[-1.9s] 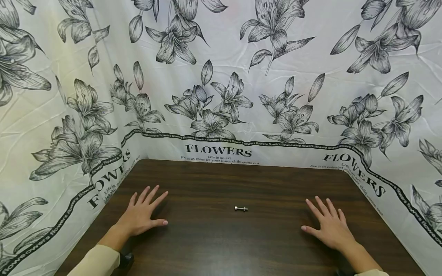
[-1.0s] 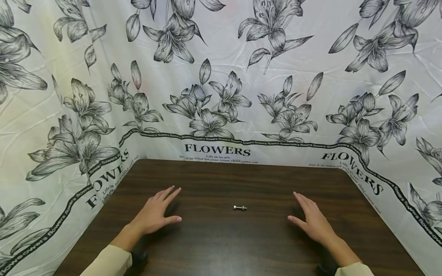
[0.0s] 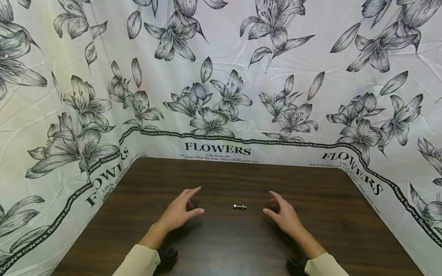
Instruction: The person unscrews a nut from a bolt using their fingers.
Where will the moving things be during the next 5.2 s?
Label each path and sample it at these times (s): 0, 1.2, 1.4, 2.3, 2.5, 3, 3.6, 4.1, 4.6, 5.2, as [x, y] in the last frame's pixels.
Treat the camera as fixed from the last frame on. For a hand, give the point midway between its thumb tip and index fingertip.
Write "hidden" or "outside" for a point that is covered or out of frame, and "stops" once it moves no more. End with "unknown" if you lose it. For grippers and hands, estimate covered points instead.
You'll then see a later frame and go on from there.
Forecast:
silver metal bolt: [239, 206] [239, 206] [239, 206] [239, 207] [239, 204] [239, 197] [242, 191] [243, 194] stops
small silver nut: [244, 207] [244, 207] [244, 207] [243, 207] [244, 205] [244, 198] [247, 191] [247, 195] stops
left hand: [197, 200] [227, 204] [230, 206] [231, 208] [231, 205] [232, 198] [235, 192] [235, 195] stops
right hand: [262, 202] [242, 207] [241, 208] [241, 209] [241, 207] [241, 200] [244, 192] [247, 197] [242, 200] [240, 198]

